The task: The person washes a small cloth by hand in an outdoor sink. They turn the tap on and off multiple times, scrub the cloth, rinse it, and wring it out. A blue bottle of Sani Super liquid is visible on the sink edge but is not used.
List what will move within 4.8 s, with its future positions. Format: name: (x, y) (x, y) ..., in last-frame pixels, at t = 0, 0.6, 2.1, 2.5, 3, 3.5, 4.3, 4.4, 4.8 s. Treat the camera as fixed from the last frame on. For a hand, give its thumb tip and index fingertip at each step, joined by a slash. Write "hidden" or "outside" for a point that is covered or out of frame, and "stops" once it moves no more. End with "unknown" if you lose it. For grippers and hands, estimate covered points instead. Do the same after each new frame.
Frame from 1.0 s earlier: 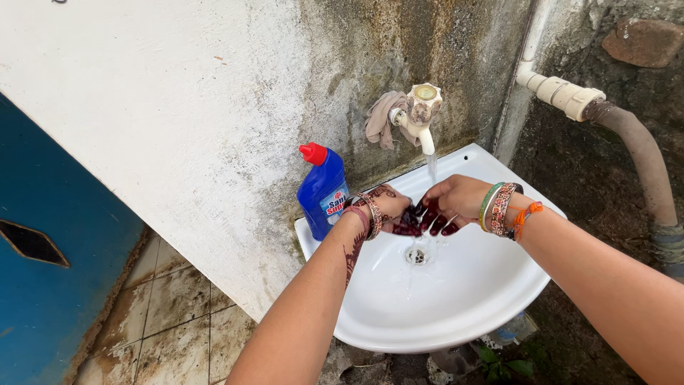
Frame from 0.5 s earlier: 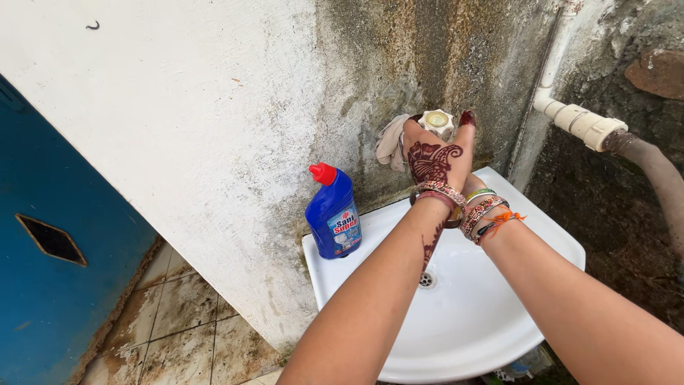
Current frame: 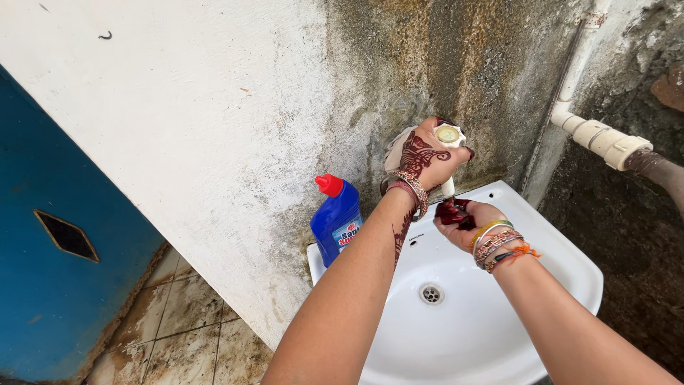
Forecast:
left hand: (468, 153)/(449, 137) (467, 146)/(447, 130) (437, 220)/(434, 215) (448, 268)/(429, 248) (445, 259)/(424, 258) (404, 258)/(411, 259) (391, 268)/(415, 274) (390, 270)/(414, 275) (381, 280)/(406, 286)
right hand: (464, 204)/(454, 199) (466, 81)/(446, 76) (494, 198)/(489, 192) (472, 280)/(478, 267) (474, 273)/(487, 266) (515, 274)/(498, 275) (543, 276)/(514, 284) (544, 277)/(516, 285) (550, 272)/(523, 285)

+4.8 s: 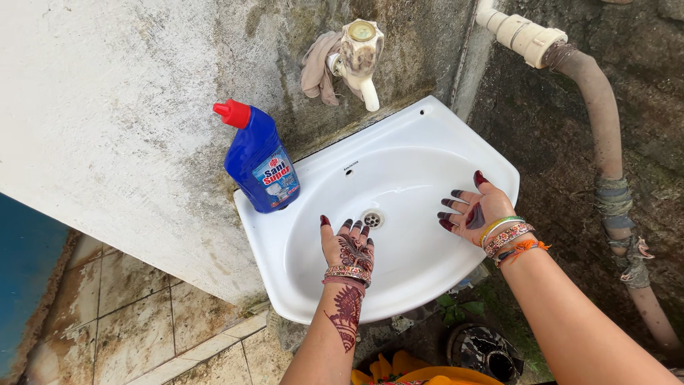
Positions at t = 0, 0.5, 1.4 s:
left hand: (321, 219)/(350, 220) (316, 219)/(344, 217) (356, 186)/(363, 189)
right hand: (482, 179)/(459, 197) (490, 179)/(466, 190) (524, 143)/(506, 139)

